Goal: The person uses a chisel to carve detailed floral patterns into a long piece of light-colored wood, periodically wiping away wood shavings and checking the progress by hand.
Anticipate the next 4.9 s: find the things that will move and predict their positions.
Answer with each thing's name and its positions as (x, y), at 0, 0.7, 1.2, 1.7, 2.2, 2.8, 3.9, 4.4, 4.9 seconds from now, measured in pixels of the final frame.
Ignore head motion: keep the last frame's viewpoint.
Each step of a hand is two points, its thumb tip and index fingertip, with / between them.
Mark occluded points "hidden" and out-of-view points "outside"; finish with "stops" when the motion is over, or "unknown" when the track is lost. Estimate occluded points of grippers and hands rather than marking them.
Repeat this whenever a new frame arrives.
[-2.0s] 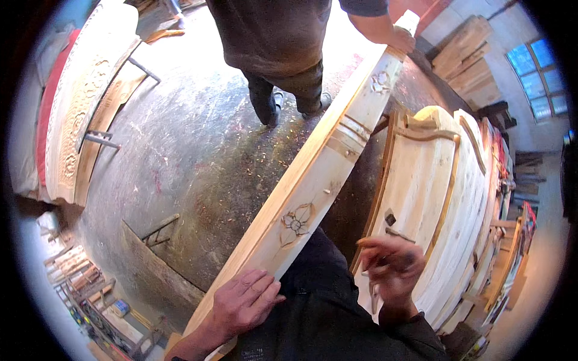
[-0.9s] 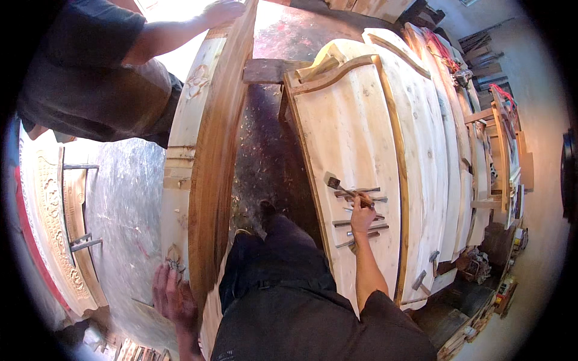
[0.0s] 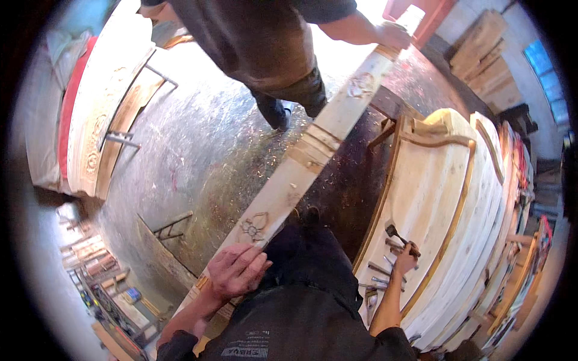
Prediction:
long wood-handled carving chisel: (403, 248) (292, 132) (280, 154) (321, 194) (330, 191) (318, 171) (300, 161) (297, 162) (295, 161)
left hand: (265, 261)/(263, 255) (244, 202)/(251, 196) (262, 201)/(262, 188) (288, 231)/(285, 194) (326, 198)/(322, 176) (327, 165)/(318, 163) (306, 155)/(296, 151) (304, 154)/(297, 156) (303, 153)/(294, 153)
right hand: (409, 242)/(409, 242) (322, 106)/(289, 114) (320, 100)/(284, 127) (378, 148)/(353, 161) (386, 172)/(369, 164) (353, 146)/(335, 146) (323, 129)/(309, 133) (323, 128)/(308, 133) (319, 128)/(304, 131)

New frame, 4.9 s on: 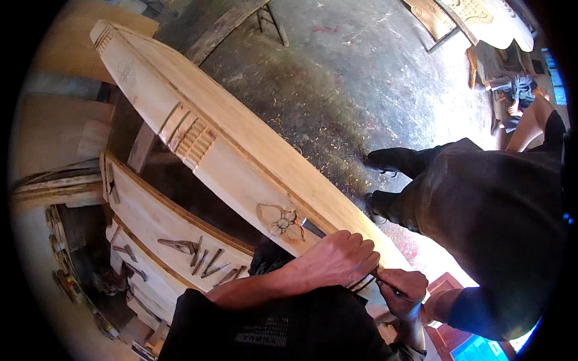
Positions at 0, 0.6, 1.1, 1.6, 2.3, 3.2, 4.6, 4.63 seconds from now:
right hand: (378, 281)/(380, 272) (397, 306)/(403, 265) (431, 294)/(418, 264) (427, 287)/(403, 261) (418, 290)/(391, 262) (409, 304)/(406, 267) (376, 285)/(377, 275) (376, 284)/(377, 275)

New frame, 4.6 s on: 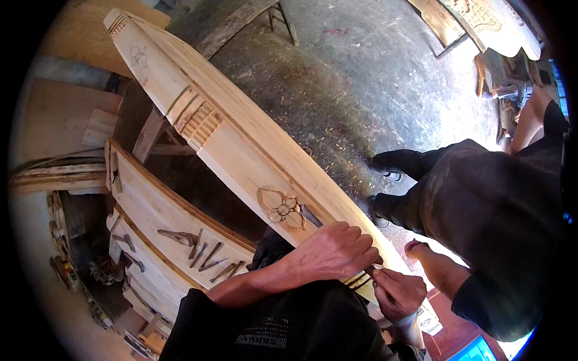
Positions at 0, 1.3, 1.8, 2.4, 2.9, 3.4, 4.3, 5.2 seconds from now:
long wood-handled carving chisel: (349, 249) (358, 245) (352, 259) (357, 243) (357, 245) (358, 244) (365, 239) (373, 239)
left hand: (361, 259)/(360, 254) (368, 253)/(371, 245) (366, 263)/(369, 260) (379, 266)/(367, 248) (376, 271)/(368, 250) (378, 269)/(367, 248) (387, 258)/(373, 241) (388, 255)/(368, 239)
right hand: (376, 282)/(377, 271) (403, 308)/(404, 266) (382, 290)/(385, 279) (396, 269)/(390, 258) (397, 272)/(392, 262) (396, 269)/(393, 258) (403, 259)/(400, 249) (490, 255)/(444, 231)

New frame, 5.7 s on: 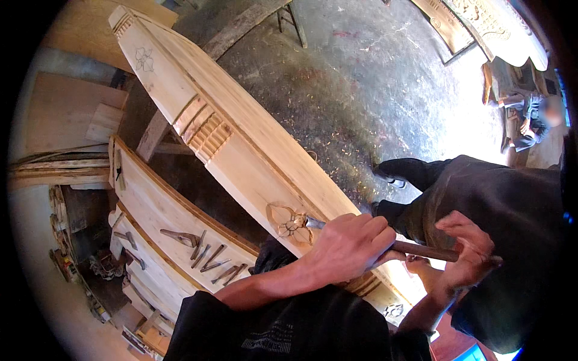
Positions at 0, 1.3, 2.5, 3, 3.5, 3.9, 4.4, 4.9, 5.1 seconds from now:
long wood-handled carving chisel: (383, 243) (403, 209) (391, 218) (373, 257) (366, 256) (367, 253) (372, 246) (374, 237) (374, 237)
left hand: (395, 257)/(381, 242) (279, 195)/(278, 188) (286, 234)/(271, 211) (375, 279)/(388, 253) (374, 278)/(370, 259) (378, 274)/(369, 257) (385, 262)/(374, 247) (388, 251)/(377, 238) (386, 250)/(376, 238)
right hand: (486, 252)/(450, 231) (392, 248)/(389, 256) (387, 257)/(384, 257) (396, 286)/(395, 268) (393, 280)/(394, 270) (396, 277)/(395, 265) (406, 265)/(402, 251) (411, 252)/(405, 237) (410, 253)/(404, 239)

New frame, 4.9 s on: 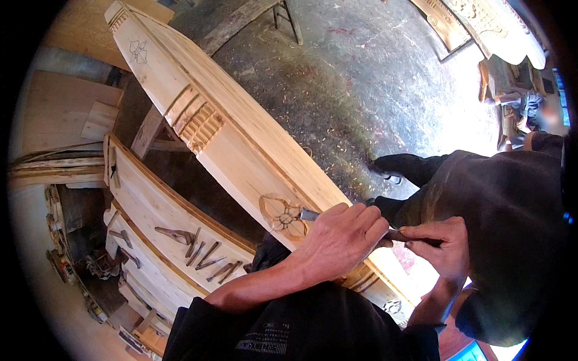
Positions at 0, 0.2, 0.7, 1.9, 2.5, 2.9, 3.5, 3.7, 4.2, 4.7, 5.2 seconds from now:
long wood-handled carving chisel: (370, 230) (370, 231) (371, 246) (352, 254) (351, 255) (348, 254) (374, 256) (379, 254) (380, 252) (380, 253) (389, 252)
left hand: (385, 244)/(373, 231) (384, 243)/(373, 231) (371, 256)/(379, 240) (361, 262)/(363, 256) (363, 257)/(357, 257) (362, 256)/(357, 252) (380, 267)/(386, 248) (379, 261)/(389, 243) (378, 258)/(387, 244) (379, 258)/(387, 244) (387, 260)/(383, 246)
right hand: (409, 245)/(403, 230) (408, 246)/(402, 232) (406, 265)/(404, 254) (382, 284)/(384, 276) (379, 282)/(381, 274) (374, 282)/(375, 276) (405, 274)/(405, 264) (411, 269)/(412, 257) (412, 265)/(412, 256) (415, 270)/(413, 255) (487, 247)/(480, 229)

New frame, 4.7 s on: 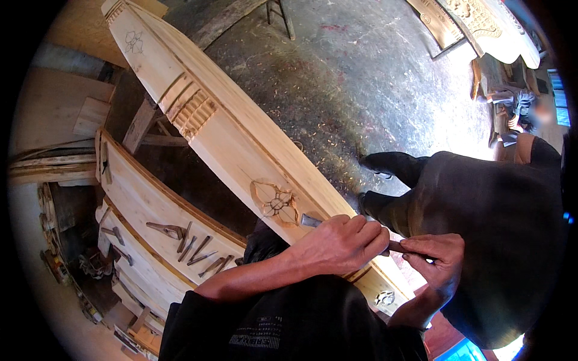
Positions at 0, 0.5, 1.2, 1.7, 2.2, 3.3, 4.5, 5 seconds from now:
long wood-handled carving chisel: (372, 240) (381, 239) (381, 229) (381, 222) (379, 217) (384, 215) (386, 222) (393, 205)
left hand: (372, 246)/(379, 231) (380, 248)/(375, 233) (382, 238)/(376, 225) (379, 231)/(374, 219) (374, 230)/(373, 217) (387, 226)/(384, 207) (373, 225)/(384, 205) (337, 259)/(354, 238)
right hand: (409, 257)/(406, 242) (481, 233)/(473, 216) (521, 227)/(472, 192) (529, 203)/(475, 179) (516, 201)/(461, 179) (514, 213)/(452, 197) (522, 177)/(461, 173) (412, 235)/(410, 225)

